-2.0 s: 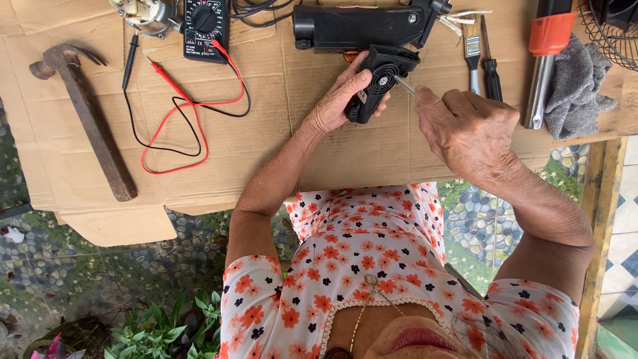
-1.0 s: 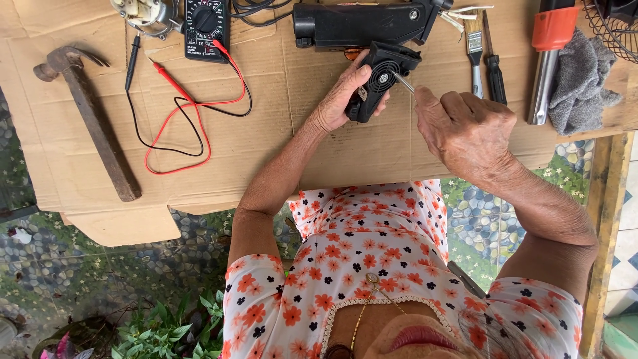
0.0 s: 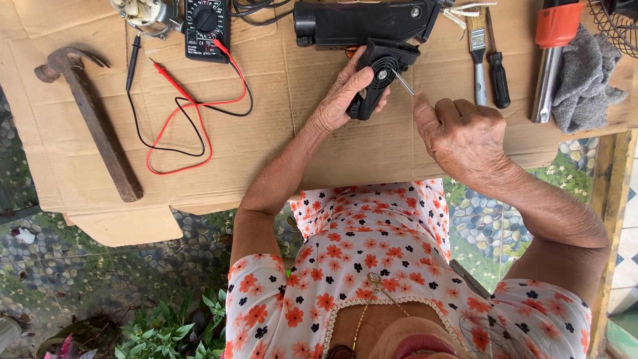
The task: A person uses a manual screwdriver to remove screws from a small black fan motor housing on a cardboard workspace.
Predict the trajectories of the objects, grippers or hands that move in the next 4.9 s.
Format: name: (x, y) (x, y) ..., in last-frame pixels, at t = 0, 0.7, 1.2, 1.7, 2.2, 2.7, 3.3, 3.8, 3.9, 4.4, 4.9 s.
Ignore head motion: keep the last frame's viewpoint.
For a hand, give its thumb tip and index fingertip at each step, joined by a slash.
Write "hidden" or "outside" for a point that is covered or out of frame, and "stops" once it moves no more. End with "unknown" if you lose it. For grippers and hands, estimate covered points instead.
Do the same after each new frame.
screwdriver with clear handle: (409, 88) (410, 86) (413, 86) (409, 84) (415, 88) (405, 87) (408, 87) (427, 80) (423, 82) (427, 88) (428, 90)
left hand: (370, 72)/(374, 44) (369, 73)/(377, 49) (365, 62)/(383, 56) (370, 71)/(382, 54) (377, 79)/(383, 52) (365, 66)/(382, 59) (368, 65)/(383, 55) (355, 56)/(389, 69) (356, 56)/(390, 69) (360, 58)/(390, 67) (367, 64)/(385, 51)
right hand: (435, 109)/(422, 91) (430, 99)/(425, 83) (429, 97)/(426, 84) (430, 94)/(427, 85) (434, 102)/(437, 92) (425, 104)/(420, 86) (428, 103)/(424, 88) (442, 89)/(441, 78) (438, 88)/(438, 85) (438, 93)/(437, 80) (440, 95)/(437, 84)

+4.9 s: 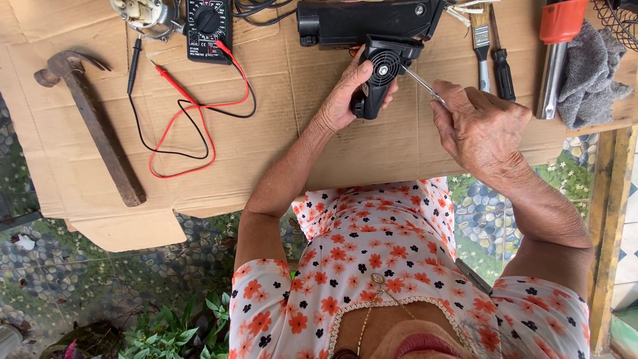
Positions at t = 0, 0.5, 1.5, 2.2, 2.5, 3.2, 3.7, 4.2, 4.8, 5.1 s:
small black fan motor housing: (381, 73) (383, 72) (385, 69) (392, 73) (391, 76) (394, 88) (393, 87) (394, 88) (381, 77) (385, 80)
screwdriver with clear handle: (430, 90) (414, 92) (410, 107) (448, 105) (427, 102) (426, 111) (432, 105) (432, 108) (437, 114) (427, 105)
left hand: (367, 64)/(385, 50) (371, 67)/(375, 39) (375, 70)/(380, 40) (384, 88)/(391, 44) (377, 81)/(391, 48) (383, 85)/(397, 59) (382, 82)/(395, 59) (385, 85)/(396, 63) (366, 72)/(380, 49) (372, 74)/(383, 50)
right hand: (442, 96)/(439, 84) (429, 113)/(427, 92) (405, 119)/(414, 106) (447, 123)/(455, 110) (425, 113)/(432, 101) (426, 116)/(429, 108) (431, 118)/(437, 107) (434, 119)/(437, 106) (435, 125)/(441, 113) (423, 111)/(428, 98)

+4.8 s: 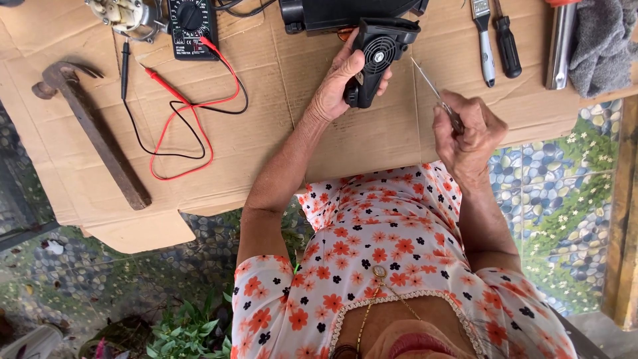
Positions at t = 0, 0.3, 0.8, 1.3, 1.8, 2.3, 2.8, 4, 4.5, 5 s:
screwdriver with clear handle: (438, 96) (425, 87) (424, 88) (413, 86) (406, 86) (394, 97) (392, 97) (391, 99) (391, 97) (397, 97)
left hand: (359, 56)/(374, 28) (365, 57)/(378, 29) (366, 62)/(373, 26) (371, 65)/(377, 30) (372, 68)/(376, 32) (372, 70)/(378, 31) (351, 52)/(376, 29) (361, 55)/(374, 31) (366, 56)/(380, 32) (354, 49)/(373, 29)
right hand: (436, 107)/(442, 94) (422, 93)/(425, 79) (427, 98)/(432, 86) (421, 96)/(419, 86) (415, 98)/(410, 91) (400, 113)/(397, 93) (398, 114)/(396, 96) (398, 111)/(395, 91) (401, 110)/(399, 90) (405, 110)/(399, 86)

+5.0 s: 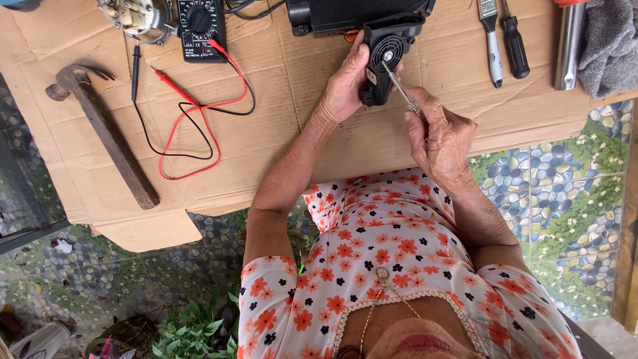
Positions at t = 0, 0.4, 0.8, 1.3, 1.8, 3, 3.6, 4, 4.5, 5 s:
screwdriver with clear handle: (406, 97) (403, 89) (403, 93) (404, 99) (394, 88) (405, 86) (407, 89) (411, 89) (419, 91) (423, 90)
right hand: (414, 111)/(408, 86) (411, 104)/(405, 82) (408, 106)/(403, 81) (411, 113)/(406, 91) (409, 105)/(403, 89) (422, 102)/(415, 83) (421, 103)/(417, 88) (422, 99)/(420, 85) (421, 94)/(425, 87) (423, 101)/(428, 86)

